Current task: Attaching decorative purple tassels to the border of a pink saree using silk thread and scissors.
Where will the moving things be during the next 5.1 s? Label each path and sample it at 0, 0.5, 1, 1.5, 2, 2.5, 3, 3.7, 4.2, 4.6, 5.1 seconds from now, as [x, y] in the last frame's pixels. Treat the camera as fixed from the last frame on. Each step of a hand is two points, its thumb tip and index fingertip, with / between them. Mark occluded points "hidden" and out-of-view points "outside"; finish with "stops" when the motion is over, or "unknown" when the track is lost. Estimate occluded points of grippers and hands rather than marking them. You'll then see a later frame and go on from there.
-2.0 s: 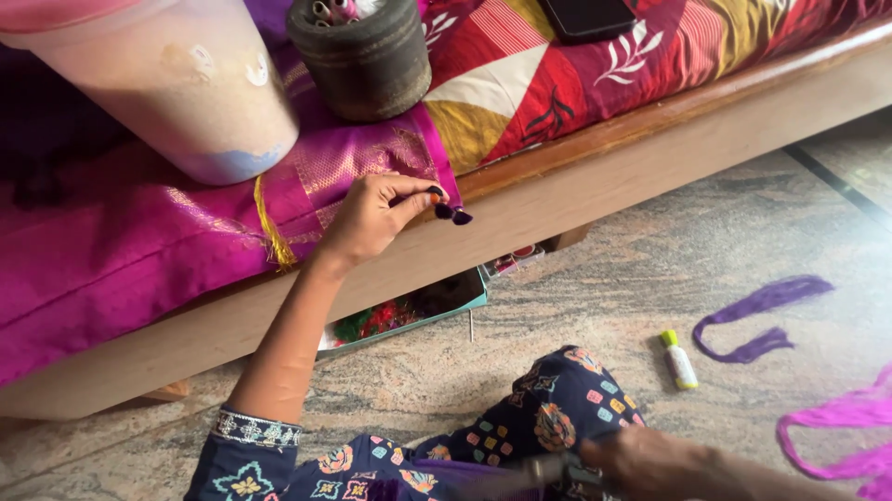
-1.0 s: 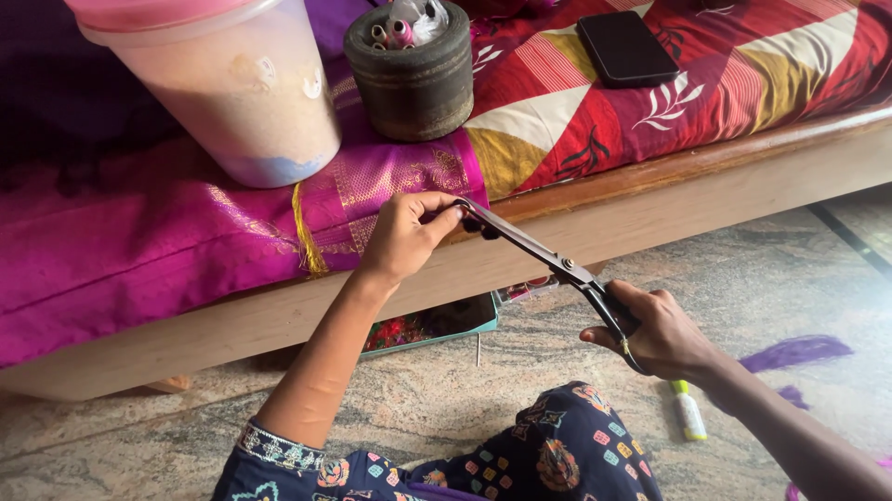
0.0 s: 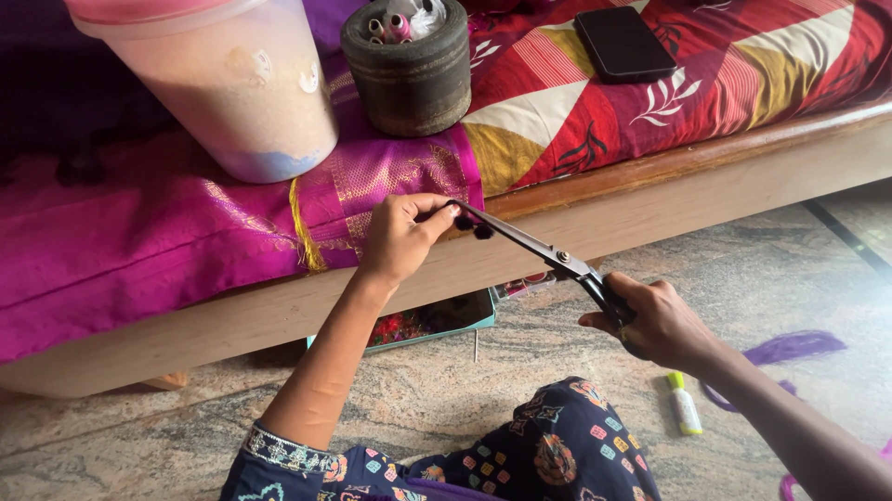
small purple tassels: [467, 223] [464, 225] [463, 230] [461, 231] [463, 231] [462, 233] [461, 233] [462, 236] stops
right hand: [583, 321]/[615, 313] [582, 327]/[616, 304] [583, 320]/[612, 305] [590, 317]/[623, 306] [585, 319]/[596, 284] [585, 315]/[590, 279] [595, 313]/[622, 298] [586, 314]/[598, 286] [593, 313]/[606, 286] stops

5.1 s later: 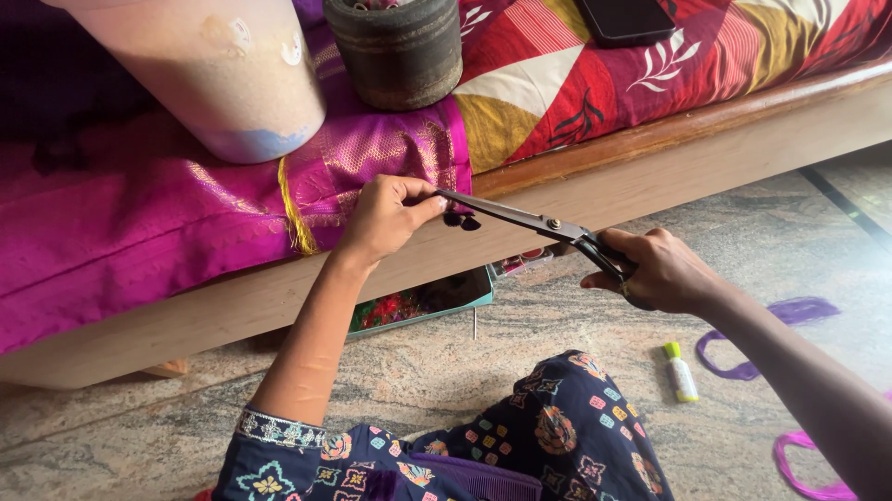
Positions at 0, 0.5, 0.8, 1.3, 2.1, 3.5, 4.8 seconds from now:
black-handled metal scissors: [552, 227] [585, 247] [548, 389] [541, 400] [596, 246] [587, 239] hidden
pink saree with gold border: [219, 220] [224, 214] [229, 222] [233, 214] [228, 214] [237, 218] [226, 232]
small purple tassels: [454, 218] [463, 213] [463, 218] [470, 220] [475, 214] [481, 221] [473, 234]
left hand: [445, 203]/[448, 202] [443, 264]/[447, 268] [432, 233]/[441, 234] [450, 222]/[451, 215] [458, 218]/[456, 209] [459, 228]/[462, 223] [461, 242]/[473, 239]
right hand: [584, 285]/[600, 261] [599, 309]/[631, 296] [588, 423]/[590, 401] [580, 442]/[574, 421] [638, 289]/[653, 278] [633, 283]/[663, 261] unknown

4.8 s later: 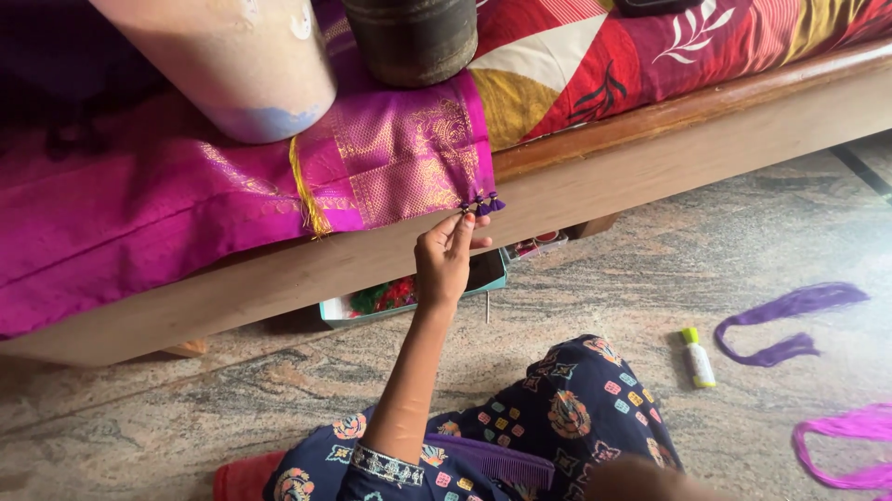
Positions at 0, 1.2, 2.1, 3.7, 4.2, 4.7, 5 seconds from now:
pink saree with gold border: [234, 202] [240, 198] [242, 193] [252, 193] [255, 186] stops
small purple tassels: [482, 207] [476, 202] hidden hidden [488, 174] [476, 144] [466, 136]
left hand: [469, 214]/[482, 212] [469, 228]/[484, 229] [459, 205]/[461, 207] [471, 197]/[471, 204] [478, 179]/[491, 174] [472, 143]/[482, 141] [464, 136]/[475, 133]

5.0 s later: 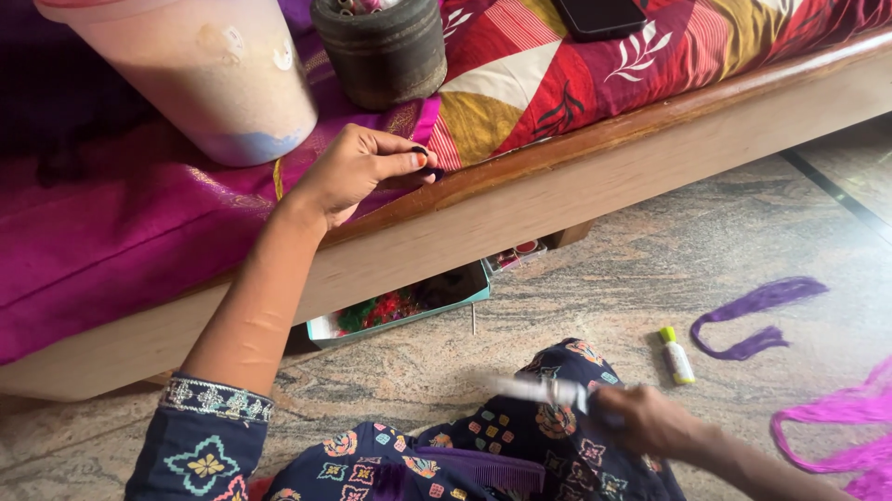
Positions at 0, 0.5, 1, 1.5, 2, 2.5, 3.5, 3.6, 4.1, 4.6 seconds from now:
black-handled metal scissors: [557, 392] [536, 241] [520, 226] [522, 225] [532, 230] [527, 224] [528, 225] [531, 226] [557, 261] [564, 251]
small purple tassels: [424, 161] [430, 167] [433, 172] [434, 176] [432, 173] [435, 182] [437, 187] [437, 187] [451, 207] [457, 205]
left hand: [421, 162]/[432, 158] [424, 166]/[436, 164] [422, 170]/[438, 167] [423, 171]/[437, 169] [425, 168]/[437, 168] [426, 176]/[439, 172] [429, 181]/[441, 174] [429, 181]/[441, 175] [422, 233]/[432, 224] [442, 201]/[435, 194]
right hand: [593, 428]/[594, 418] [543, 318]/[581, 303] [531, 295]/[569, 282] [535, 290]/[569, 279] [542, 300]/[580, 287] [541, 289]/[575, 278] [544, 287]/[577, 275] [546, 288]/[580, 277] [585, 312]/[613, 313] [606, 292]/[624, 290]

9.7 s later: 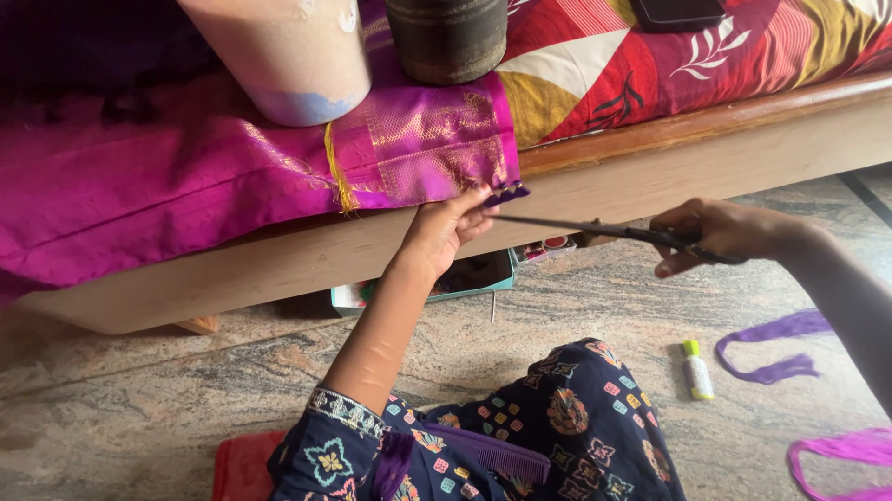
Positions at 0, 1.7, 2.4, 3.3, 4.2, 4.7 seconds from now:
small purple tassels: [507, 195] [501, 207] [504, 213] [505, 205] [507, 213] [510, 206]
left hand: [486, 188]/[489, 192] [487, 213]/[490, 211] [483, 216]/[488, 213] [475, 200]/[490, 200] [503, 213]/[506, 211] [469, 193]/[496, 196]

